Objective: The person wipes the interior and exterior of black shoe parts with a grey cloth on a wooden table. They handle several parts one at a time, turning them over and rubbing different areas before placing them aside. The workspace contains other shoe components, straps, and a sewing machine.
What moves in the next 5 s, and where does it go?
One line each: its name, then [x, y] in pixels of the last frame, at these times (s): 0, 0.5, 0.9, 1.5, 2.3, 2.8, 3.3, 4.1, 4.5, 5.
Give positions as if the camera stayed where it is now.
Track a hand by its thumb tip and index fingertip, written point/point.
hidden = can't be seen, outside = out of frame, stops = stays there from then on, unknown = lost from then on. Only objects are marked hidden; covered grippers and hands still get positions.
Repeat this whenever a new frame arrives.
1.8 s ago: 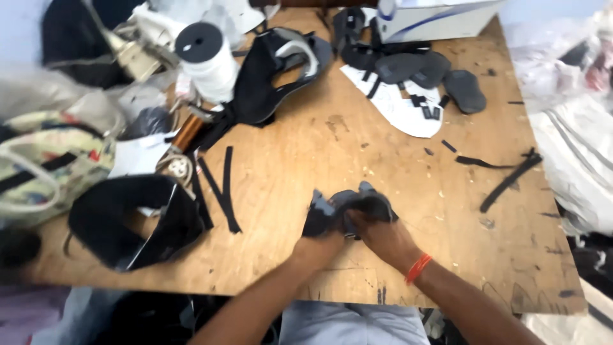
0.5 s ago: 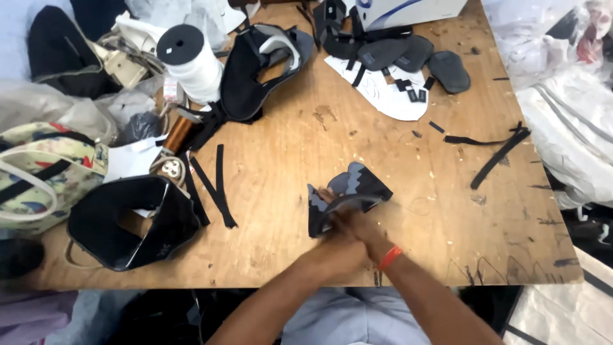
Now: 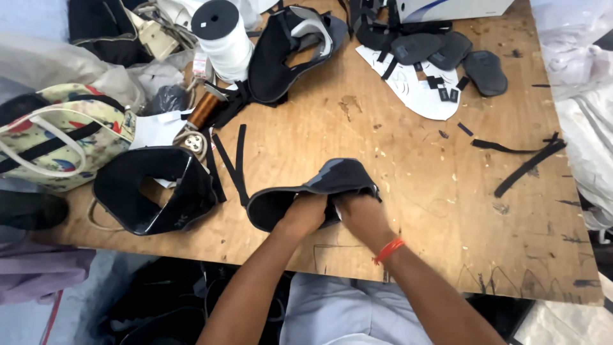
black shoe upper with grey wavy trim: [319, 189] [322, 198] [341, 188] [352, 183] [361, 163] [350, 188] [340, 183] [336, 184] [361, 166] [383, 181]
left hand: [323, 203]/[327, 189] [329, 213]/[339, 190] [381, 196]/[393, 185] [369, 210]/[369, 200] [350, 185]/[342, 170] [349, 214]/[341, 183] [348, 213]/[345, 174] [366, 226]/[364, 196] [360, 192]/[339, 166] [350, 193]/[348, 179]
right hand: [338, 202]/[340, 200] [354, 213]/[347, 196] [352, 214]/[351, 206] [370, 201]/[365, 192] [375, 194]/[376, 189] [365, 211]/[364, 199] [351, 221]/[350, 194] [370, 168]/[365, 141] [371, 198]/[371, 204] [365, 192]/[362, 176]

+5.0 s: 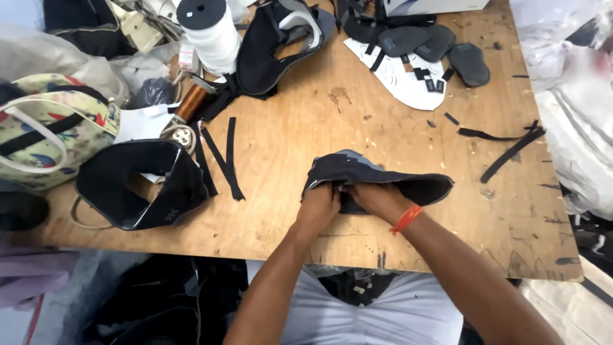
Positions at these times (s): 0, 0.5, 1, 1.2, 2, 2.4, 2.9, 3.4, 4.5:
black shoe upper with grey wavy trim: [369, 177] [371, 176] [371, 181] [372, 180] [368, 185] [367, 189] [369, 192] [374, 195] [384, 187]
left hand: [337, 190]/[335, 177] [339, 188]/[340, 178] [341, 203]/[340, 193] [342, 201]/[339, 200] [340, 209]/[338, 201] [344, 213]/[341, 205] [346, 216]/[342, 211] [352, 225]/[343, 211] [377, 255]/[369, 207]
right hand: [351, 189]/[349, 173] [355, 187]/[354, 164] [359, 185]/[351, 172] [360, 187]/[352, 175] [360, 188]/[356, 176] [356, 186]/[350, 179] [372, 202]/[364, 191] [374, 206]/[369, 192] [369, 211]/[363, 201]

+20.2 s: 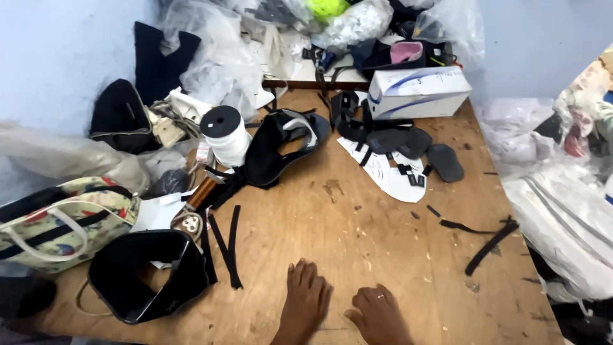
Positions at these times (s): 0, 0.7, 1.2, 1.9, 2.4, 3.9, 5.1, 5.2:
black shoe upper with grey collar: [147, 275] [150, 267] [297, 253] [342, 276] [357, 293] [337, 235] [348, 232] [348, 230]
left hand: [329, 290]/[322, 283] [189, 272]/[167, 260] [307, 308]/[309, 282] [332, 308]/[338, 303] [336, 319]/[339, 309] [329, 269]/[338, 244] [354, 265]/[348, 243] [358, 264]/[350, 239]
right hand: [350, 321]/[356, 309] [355, 330]/[353, 310] [406, 311]/[400, 279] [405, 310]/[407, 304] [447, 266]/[416, 262] [352, 252]/[343, 234] [356, 246]/[358, 239] [356, 247]/[360, 240]

